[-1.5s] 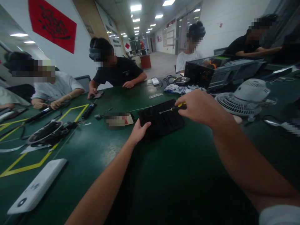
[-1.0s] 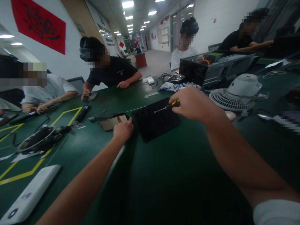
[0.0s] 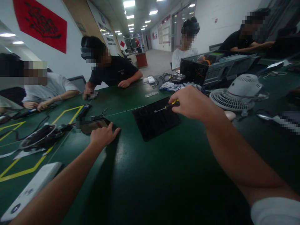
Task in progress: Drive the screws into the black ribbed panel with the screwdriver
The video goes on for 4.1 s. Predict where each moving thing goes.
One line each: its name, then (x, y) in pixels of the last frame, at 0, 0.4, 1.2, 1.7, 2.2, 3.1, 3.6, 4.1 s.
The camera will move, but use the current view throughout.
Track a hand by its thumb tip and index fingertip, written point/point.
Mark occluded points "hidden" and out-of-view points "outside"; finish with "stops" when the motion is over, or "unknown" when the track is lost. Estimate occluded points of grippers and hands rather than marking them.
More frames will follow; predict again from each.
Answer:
yellow and black screwdriver: (170, 106) (171, 105) (163, 108) (161, 111) stops
black ribbed panel: (157, 119) (157, 119) (147, 123) stops
small silver screw: (155, 112) (155, 112) (146, 116) stops
left hand: (119, 128)/(111, 124) (136, 118)/(136, 118) (140, 124)/(136, 120) stops
right hand: (174, 106)/(168, 103) (176, 104)/(169, 102) (169, 109)/(163, 106) (167, 112)/(162, 110) (167, 111)/(163, 109) (166, 111)/(162, 109) (167, 110)/(160, 110) (167, 107)/(160, 108)

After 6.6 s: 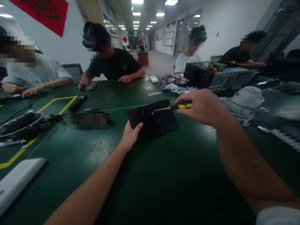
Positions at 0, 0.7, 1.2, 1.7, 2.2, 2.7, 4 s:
right hand: (179, 109)/(175, 104) (177, 108)/(171, 104) (176, 108)/(170, 105) (174, 111)/(178, 110) (179, 110)/(181, 106) (174, 109)/(173, 107) (175, 111)/(169, 109)

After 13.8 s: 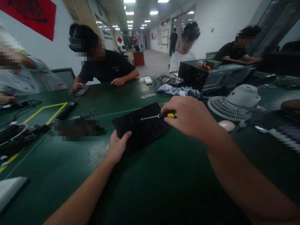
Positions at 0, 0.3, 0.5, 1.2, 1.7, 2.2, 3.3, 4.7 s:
right hand: (166, 117)/(162, 115) (165, 118)/(161, 116) (163, 119)/(160, 117) (161, 117)/(162, 118) (167, 118)/(165, 116) (163, 118)/(162, 116) stops

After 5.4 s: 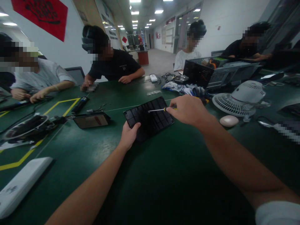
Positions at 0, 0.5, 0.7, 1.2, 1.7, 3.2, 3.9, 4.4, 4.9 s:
right hand: (167, 108)/(170, 110) (168, 110)/(169, 108) (176, 110)/(172, 105) (175, 107)/(176, 108) (171, 108)/(171, 106) (168, 109)/(168, 107) (175, 111)/(174, 109) (169, 109)/(170, 109) (168, 109)/(170, 109)

